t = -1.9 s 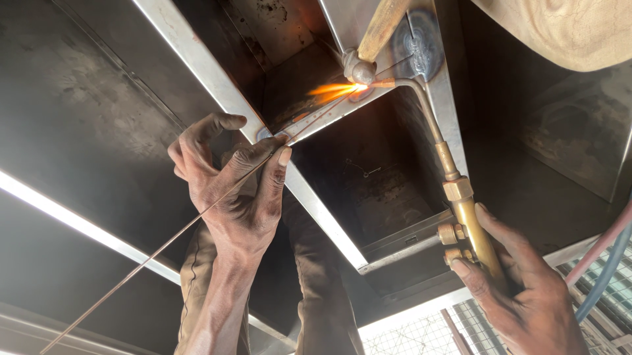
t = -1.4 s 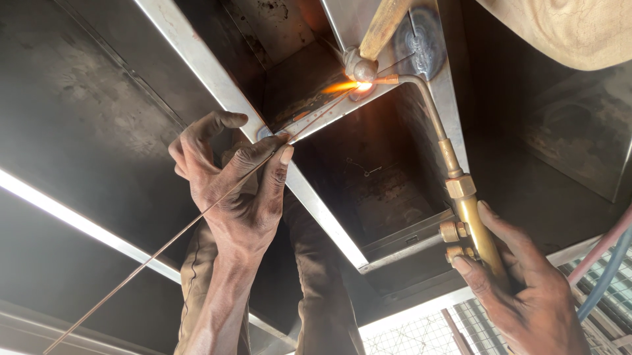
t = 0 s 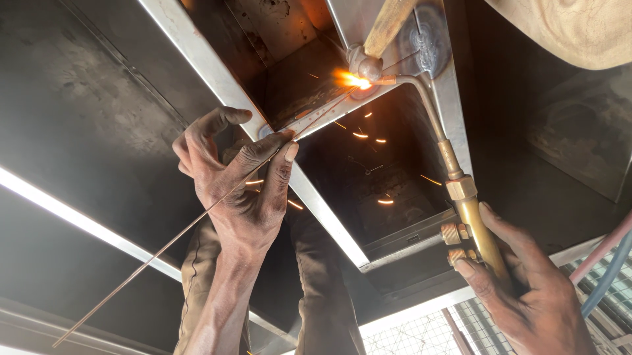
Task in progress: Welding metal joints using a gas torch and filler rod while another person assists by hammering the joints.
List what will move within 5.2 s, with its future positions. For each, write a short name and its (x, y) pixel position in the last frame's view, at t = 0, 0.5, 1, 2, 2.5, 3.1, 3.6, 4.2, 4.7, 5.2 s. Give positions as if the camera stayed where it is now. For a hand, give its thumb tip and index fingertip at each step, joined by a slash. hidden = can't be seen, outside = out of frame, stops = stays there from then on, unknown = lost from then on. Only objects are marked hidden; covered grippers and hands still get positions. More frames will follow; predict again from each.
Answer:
thin metal filler rod: (206, 212) (207, 211) (208, 211) (210, 207) (206, 207) (186, 202) (182, 204) (179, 203) stops
left hand: (301, 148)/(286, 133) (301, 147)/(287, 133) (303, 147)/(289, 131) (301, 143)/(289, 129) (296, 142)/(281, 125) (279, 136)/(265, 131) (275, 135)/(261, 130) stops
right hand: (470, 267)/(482, 217) (469, 267)/(484, 217) (465, 269)/(477, 220) (464, 266)/(477, 217) (461, 267)/(473, 213) (460, 271)/(477, 221) (458, 273)/(475, 222) (459, 269)/(479, 218) (462, 268)/(481, 220) (464, 267)/(484, 219)

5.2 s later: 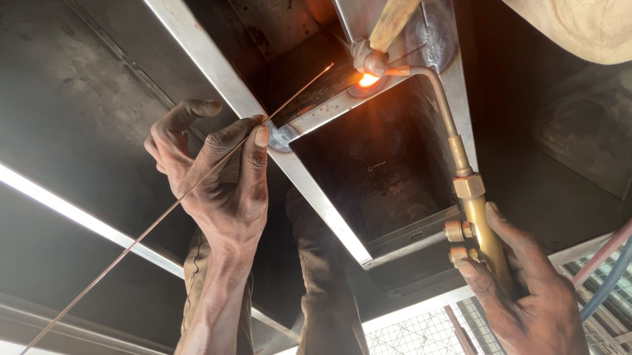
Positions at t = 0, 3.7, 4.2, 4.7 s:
brass gas welding torch: (469, 186) outside outside outside
thin metal filler rod: (178, 201) hidden outside outside
right hand: (469, 266)/(489, 217) outside outside outside

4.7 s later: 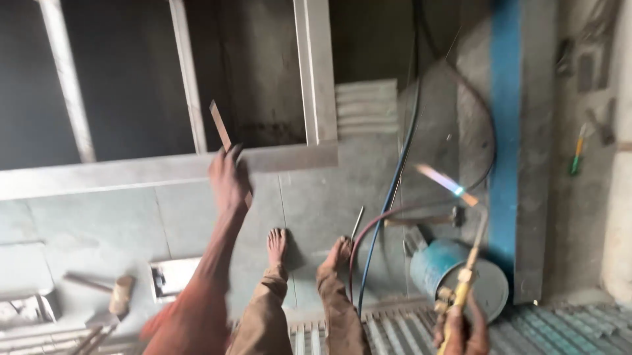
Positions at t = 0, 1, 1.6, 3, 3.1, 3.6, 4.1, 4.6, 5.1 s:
brass gas welding torch: (466, 274) (448, 260) (453, 304) outside outside (482, 345) (443, 303) (403, 214) (406, 222)
thin metal filler rod: (223, 133) (264, 157) (137, 286) outside outside outside (225, 313) (254, 170) (252, 150)
left hand: (241, 164)/(237, 151) (255, 135)/(253, 137) (157, 241)/(166, 226) outside outside outside (229, 310)/(248, 294) (281, 161)/(279, 159) (288, 148)/(285, 146)
right hand: (456, 308)/(465, 290) (437, 289)/(446, 272) (437, 345)/(458, 317) outside outside outside (426, 346)/(452, 317) (403, 258)/(416, 227) (410, 261)/(421, 232)

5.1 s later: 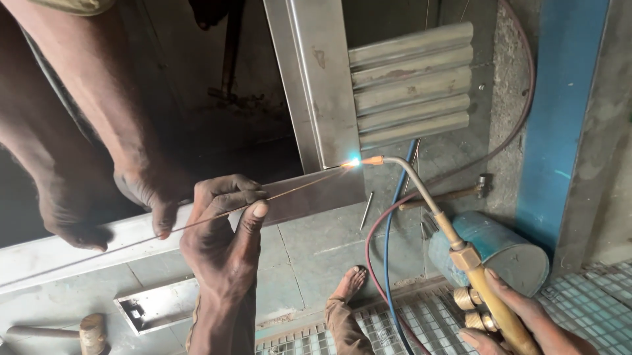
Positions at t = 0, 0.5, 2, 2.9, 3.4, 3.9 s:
thin metal filler rod: (193, 225) (198, 205) stops
left hand: (269, 202)/(263, 197) (250, 193)/(246, 192) (253, 191)/(249, 190) (255, 192)/(248, 188) stops
right hand: (479, 323)/(495, 279) (497, 334)/(497, 288) (482, 331)/(489, 282) (478, 330)/(487, 281) stops

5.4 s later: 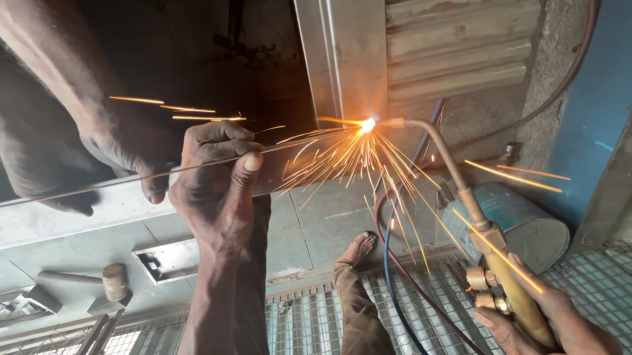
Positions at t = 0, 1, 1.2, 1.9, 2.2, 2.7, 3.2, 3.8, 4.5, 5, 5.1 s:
left hand: (263, 155)/(257, 153) (268, 157)/(260, 152) (268, 157)/(260, 152) (270, 156)/(260, 149) (271, 157)/(262, 149) (273, 156)/(262, 149) (277, 158)/(266, 149) (280, 159)/(269, 149) (283, 159)/(272, 151) stops
right hand: (500, 309)/(510, 264) (500, 307)/(513, 266) (496, 308)/(510, 263) (494, 304)/(507, 264) stops

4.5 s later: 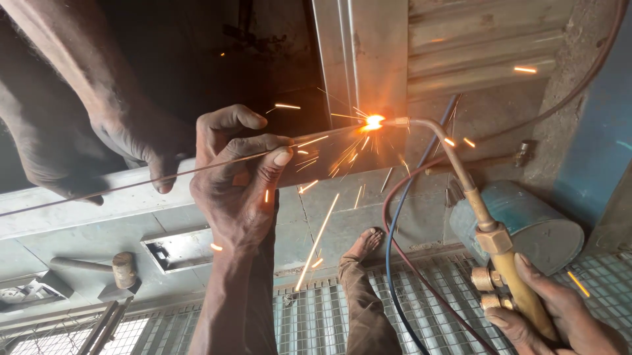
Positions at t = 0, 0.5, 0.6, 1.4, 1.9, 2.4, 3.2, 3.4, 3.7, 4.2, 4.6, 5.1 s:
brass gas welding torch: (494, 240) (493, 239) (493, 239) outside outside outside outside outside outside outside outside (601, 285)
thin metal filler rod: (196, 170) (193, 171) (193, 170) outside (225, 329) (218, 307) (223, 333) (228, 335) (234, 334) outside outside outside
left hand: (297, 154)/(286, 146) (300, 154)/(287, 148) (300, 154)/(287, 146) outside (333, 204)/(328, 195) (330, 180)/(322, 177) (325, 176)/(314, 175) (325, 175)/(313, 174) (326, 175)/(313, 173) outside/(277, 354) outside outside/(235, 341)
right hand: (506, 309)/(524, 267) (504, 307)/(521, 266) (503, 307)/(520, 266) outside outside outside outside outside outside outside outside outside

